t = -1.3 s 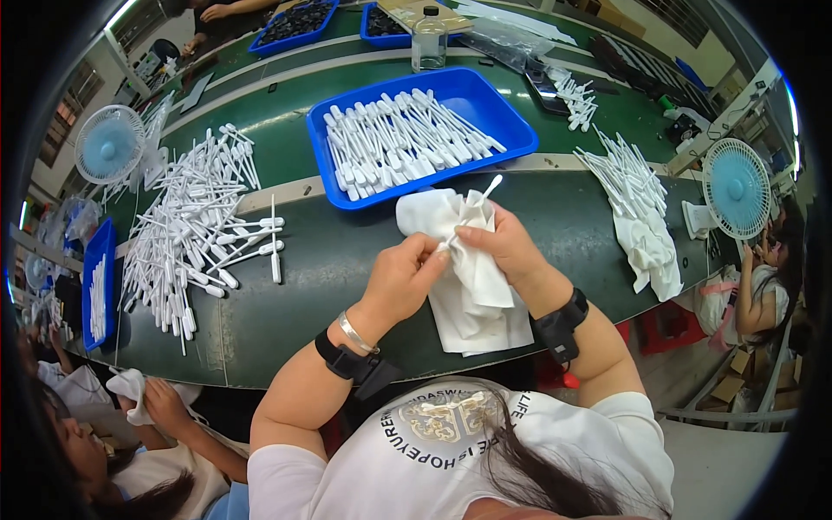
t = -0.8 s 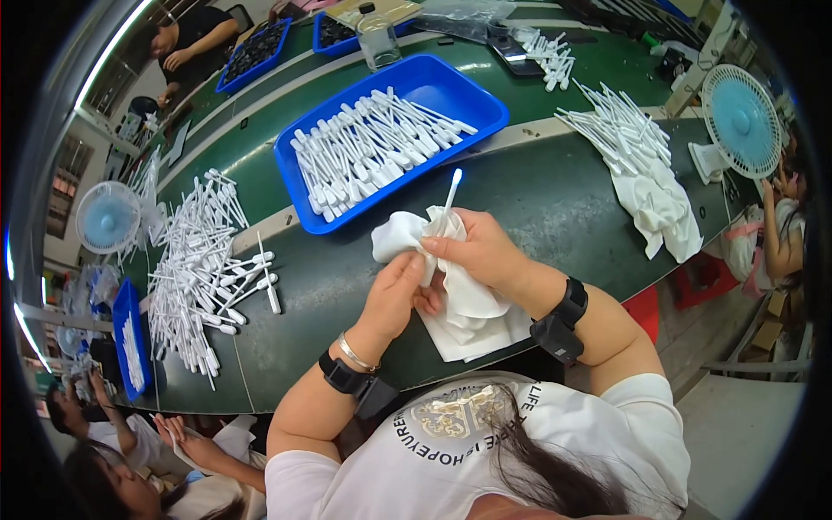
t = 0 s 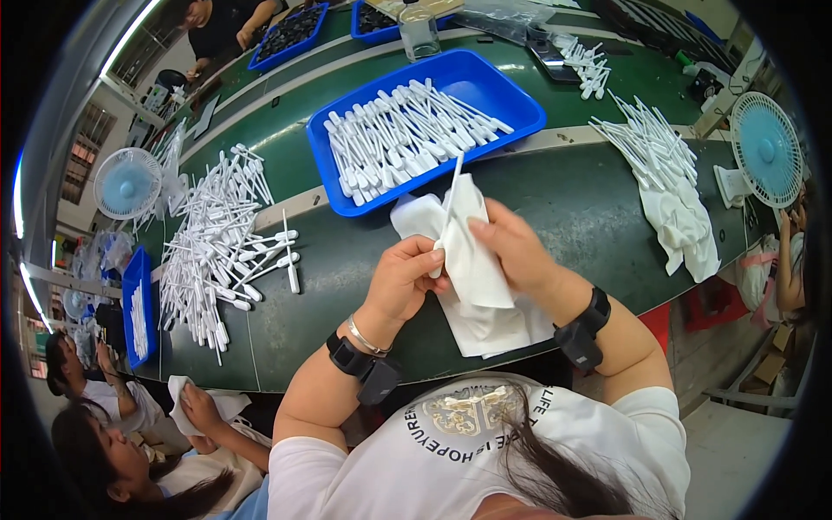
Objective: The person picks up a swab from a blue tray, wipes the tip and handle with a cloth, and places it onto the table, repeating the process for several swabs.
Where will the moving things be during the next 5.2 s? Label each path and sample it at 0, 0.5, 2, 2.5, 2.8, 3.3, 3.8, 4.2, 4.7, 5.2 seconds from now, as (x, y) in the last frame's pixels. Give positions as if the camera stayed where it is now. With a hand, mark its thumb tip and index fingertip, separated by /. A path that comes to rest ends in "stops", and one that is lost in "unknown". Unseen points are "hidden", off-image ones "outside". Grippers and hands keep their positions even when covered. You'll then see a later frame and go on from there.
white wiping cloth: (477, 276) (480, 287) (496, 255) (466, 278) (472, 295) (480, 266) (475, 287) (488, 271) (472, 280) (472, 279)
white plastic swab: (447, 214) (468, 217) hidden (461, 208) (412, 236) (388, 237) (386, 239) (457, 175) (463, 128) (467, 95)
left hand: (438, 250)/(441, 254) (452, 265)/(448, 260) (459, 265)/(469, 267) (441, 239)/(438, 222) (401, 230)/(400, 216) (361, 213)/(376, 223) (358, 234)/(374, 241) (451, 199)/(461, 187) (441, 102)/(447, 98) (295, 261)/(282, 282)
right hand: (474, 217)/(459, 212) (458, 238)/(456, 239) (508, 177)/(495, 172) (454, 236)/(439, 230) (447, 257)/(439, 246) (463, 227)/(453, 225) (458, 236)/(440, 246) (480, 199)/(458, 210) (460, 222)/(450, 230) (463, 220)/(449, 224)

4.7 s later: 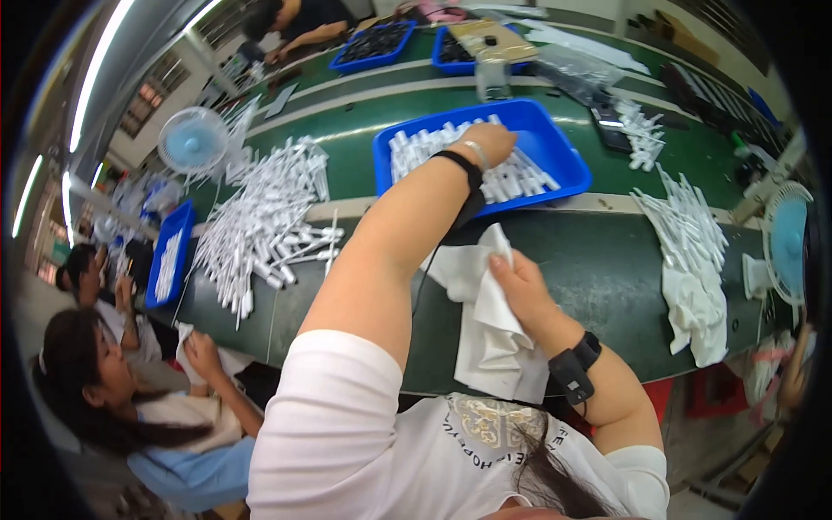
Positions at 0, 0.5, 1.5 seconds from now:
white plastic swab: (514, 175) (525, 144) (525, 144)
white plastic swab: (331, 242) (331, 242) (472, 248)
left hand: (503, 144)/(509, 141) (338, 254)/(320, 269) (474, 291)/(473, 297)

